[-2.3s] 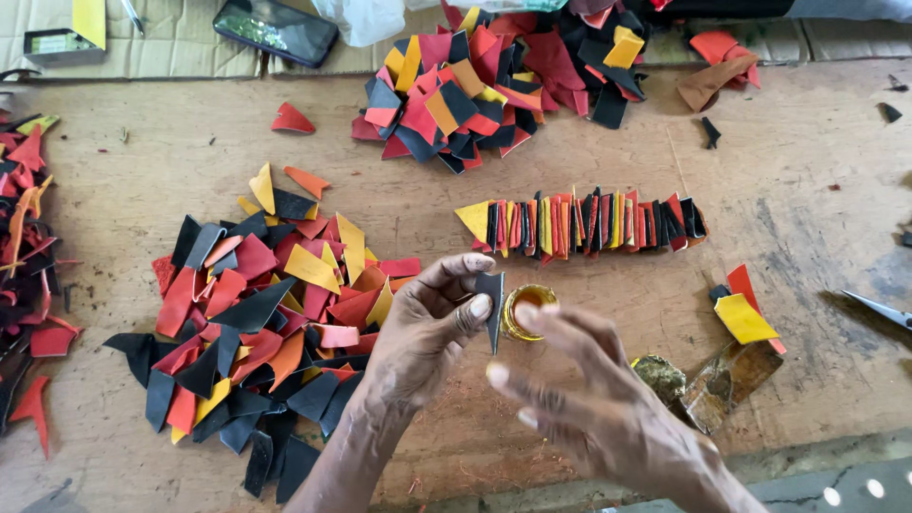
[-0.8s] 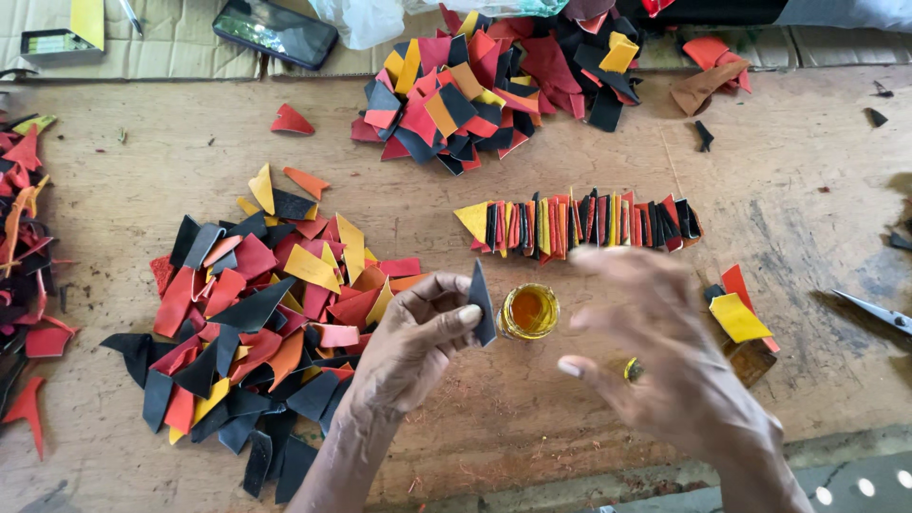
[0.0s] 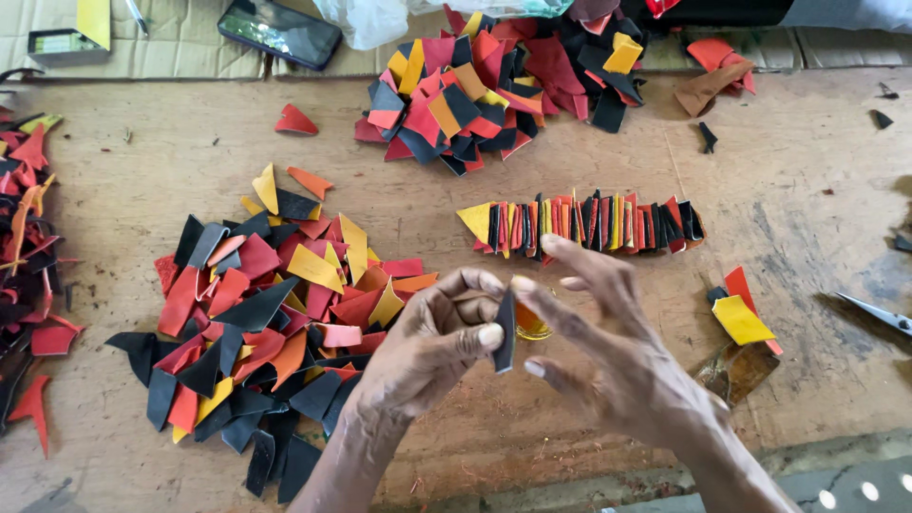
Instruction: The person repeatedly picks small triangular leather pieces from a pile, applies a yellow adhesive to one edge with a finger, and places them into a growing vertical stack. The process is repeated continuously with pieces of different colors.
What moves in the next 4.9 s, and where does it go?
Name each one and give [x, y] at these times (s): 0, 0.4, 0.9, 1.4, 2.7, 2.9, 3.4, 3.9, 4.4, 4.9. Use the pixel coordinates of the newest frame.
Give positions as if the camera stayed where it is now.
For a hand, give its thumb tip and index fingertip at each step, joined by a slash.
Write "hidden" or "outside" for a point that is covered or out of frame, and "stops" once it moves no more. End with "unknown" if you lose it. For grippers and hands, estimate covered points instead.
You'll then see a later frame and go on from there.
black triangular leather piece: [504, 331] [480, 254] [482, 217] [480, 227] stops
dark grey leather piece: hidden [440, 320] [440, 320] [440, 320] [492, 312] [503, 329] [500, 315] [491, 301] [488, 320] [477, 318]
left hand: [491, 329]/[496, 288] [478, 267]/[471, 250] [465, 227]/[481, 221] [448, 242]/[478, 226] [473, 320]/[478, 294] [485, 333]/[492, 304] [482, 322]/[487, 295] [472, 307]/[478, 280] [474, 336]/[487, 288] [460, 328]/[472, 300]
right hand: [532, 368]/[524, 293] [544, 400]/[515, 363] [570, 373]/[557, 320] [556, 370]/[544, 309] [565, 360]/[567, 288] [540, 369]/[527, 293] [533, 363]/[516, 319] [534, 395]/[503, 376] [558, 336]/[540, 282] [554, 360]/[536, 314]

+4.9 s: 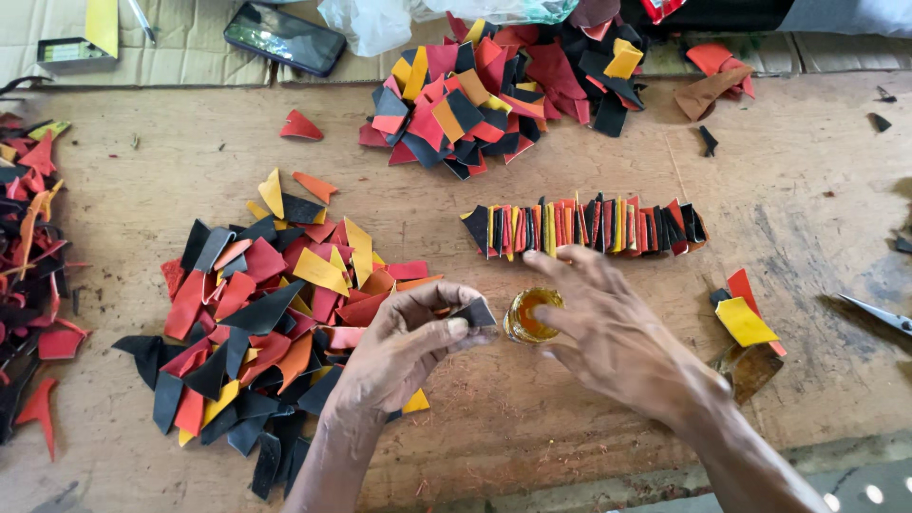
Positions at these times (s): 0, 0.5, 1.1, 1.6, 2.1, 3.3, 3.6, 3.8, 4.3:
dark grey leather piece: [475, 315] [481, 307] [491, 320] [490, 311] [495, 324] [478, 227] stops
left hand: [458, 325]/[469, 297] [467, 304]/[472, 289] [475, 318]/[490, 298] [474, 307]/[487, 291] [478, 319]/[487, 298] [472, 236]/[473, 228] [461, 243]/[462, 220] [429, 250]/[414, 260] [414, 282]/[419, 269]
right hand: [552, 355]/[533, 311] [562, 362]/[558, 285] [533, 355]/[511, 316] [525, 356]/[501, 320] [560, 283]/[498, 260] [593, 335]/[600, 272] [578, 357]/[565, 290] [572, 368]/[561, 306] [555, 368]/[536, 303]

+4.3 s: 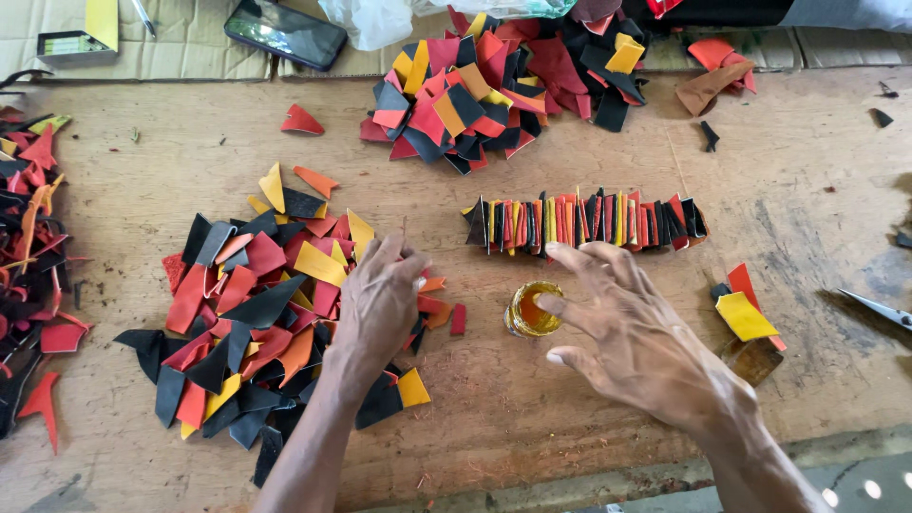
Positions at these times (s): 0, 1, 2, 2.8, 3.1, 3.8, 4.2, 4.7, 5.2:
pinkish-red leather piece: [425, 269] [465, 278] [507, 310] [513, 317] [506, 313] [495, 290] [455, 224] [475, 222] [476, 221]
left hand: [419, 277]/[424, 264] [458, 276]/[448, 250] [493, 306]/[490, 279] [511, 327]/[504, 266] [498, 314]/[502, 267] [486, 293]/[494, 261] [457, 228]/[443, 202] [470, 229]/[472, 214] [455, 231]/[473, 222]
right hand: [558, 363]/[540, 299] [584, 363]/[588, 320] [521, 385]/[526, 309] [551, 320]/[573, 251] [546, 346]/[530, 303] [543, 366]/[502, 337] [580, 335]/[575, 295] [606, 337]/[616, 283] [601, 345]/[607, 290]

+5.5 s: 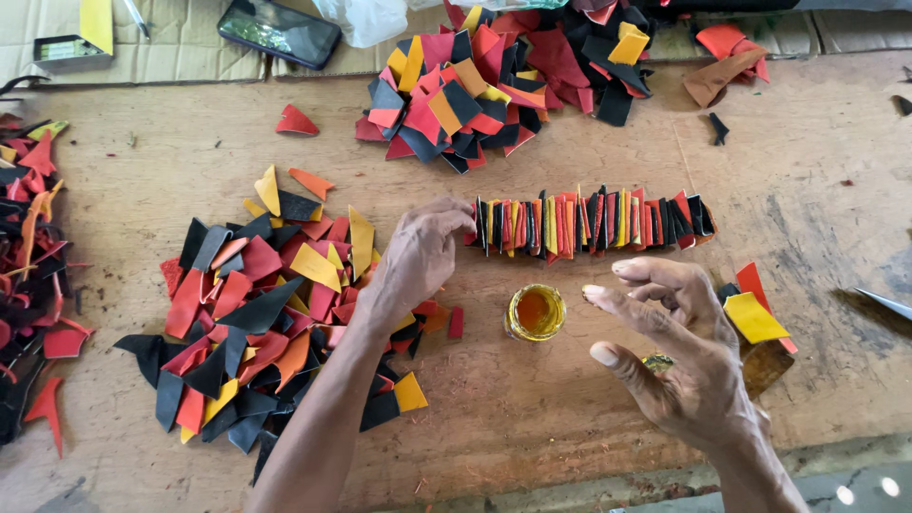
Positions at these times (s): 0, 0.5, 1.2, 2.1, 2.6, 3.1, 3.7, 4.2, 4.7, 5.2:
pinkish-red leather piece: [467, 228] [435, 241] [430, 246] [469, 229] [473, 228] [466, 231] stops
orange leather piece: [427, 286] [427, 286] [427, 286] [427, 286] [427, 286] [427, 301] [425, 290] [467, 312] [490, 329] [483, 313]
left hand: [444, 231]/[469, 223] [419, 241]/[429, 218] [412, 240]/[406, 224] [464, 217]/[466, 209] [465, 223]/[459, 216] [412, 291]/[413, 288] [415, 293]/[422, 284] [456, 311]/[458, 286] [480, 323]/[484, 297] [469, 313]/[473, 286]
right hand: [591, 352]/[597, 294] [585, 348]/[592, 284] [579, 353]/[586, 287] [588, 349]/[597, 285] [588, 353]/[597, 289] [574, 360]/[568, 298] [546, 348]/[534, 312] [568, 369]/[576, 311] [523, 408]/[500, 329] [522, 390]/[509, 343]

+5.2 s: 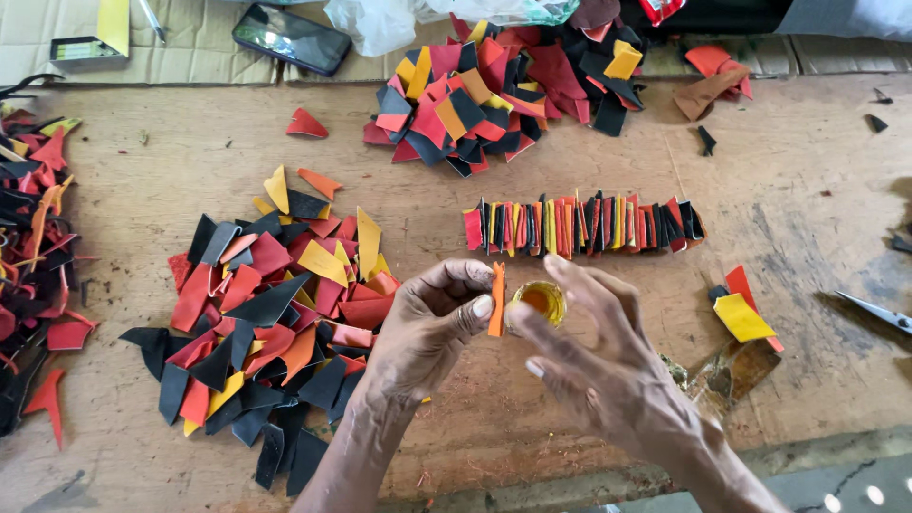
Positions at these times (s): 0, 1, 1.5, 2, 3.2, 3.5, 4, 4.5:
orange leather piece: [496, 299] [460, 308] [487, 296] [503, 300] [459, 245] [458, 221] [474, 216] [478, 225]
left hand: [479, 303]/[482, 278] [458, 315]/[457, 284] [470, 302]/[466, 274] [492, 291]/[492, 267] [456, 250]/[444, 217] [453, 229]/[455, 210] [457, 228]/[470, 215] [462, 239]/[473, 226]
right hand: [529, 378]/[521, 327] [548, 355]/[540, 314] [578, 349]/[584, 310] [536, 386]/[534, 292] [545, 407]/[521, 355] [568, 379]/[563, 317] [576, 374]/[571, 312] [575, 370]/[570, 310]

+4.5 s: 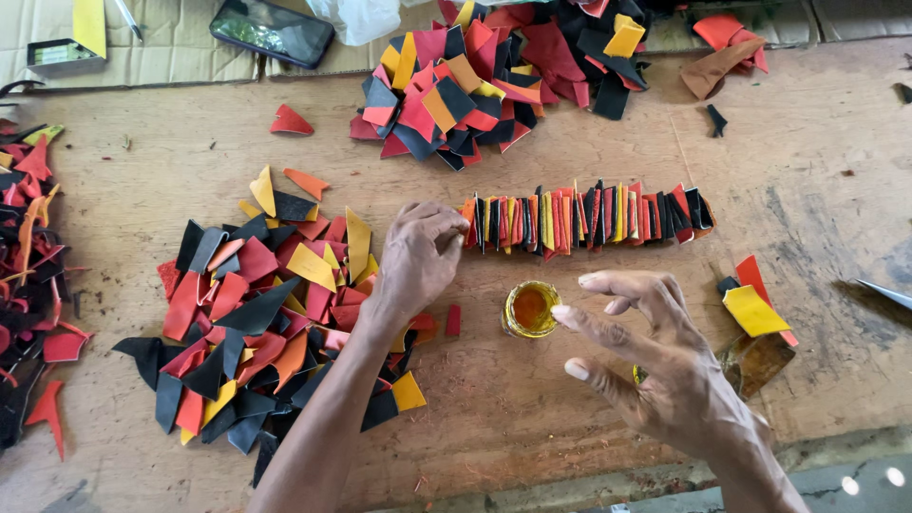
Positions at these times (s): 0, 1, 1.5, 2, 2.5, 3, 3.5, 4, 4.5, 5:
small dark red leather strip: [452, 319] [452, 319] [455, 318] [423, 310] hidden hidden hidden hidden hidden hidden
bright red rectangular leather piece: hidden hidden hidden hidden [409, 319] [409, 319] [409, 299] [499, 321] [511, 332] [510, 323]
left hand: [452, 236]/[462, 224] [449, 240]/[447, 230] [458, 318]/[449, 315] [421, 329]/[416, 309] [283, 295]/[277, 269] [404, 362]/[405, 310] [397, 285]/[393, 280] [483, 325]/[482, 292] [495, 333]/[502, 299] [493, 324]/[495, 292]
right hand: [568, 373]/[560, 312] [564, 365]/[558, 307] [558, 367]/[554, 300] [554, 370]/[549, 302] [552, 365]/[550, 302] [539, 368]/[529, 306] [539, 350]/[533, 306] [582, 374]/[591, 306] [537, 405]/[525, 304] [531, 394]/[518, 323]

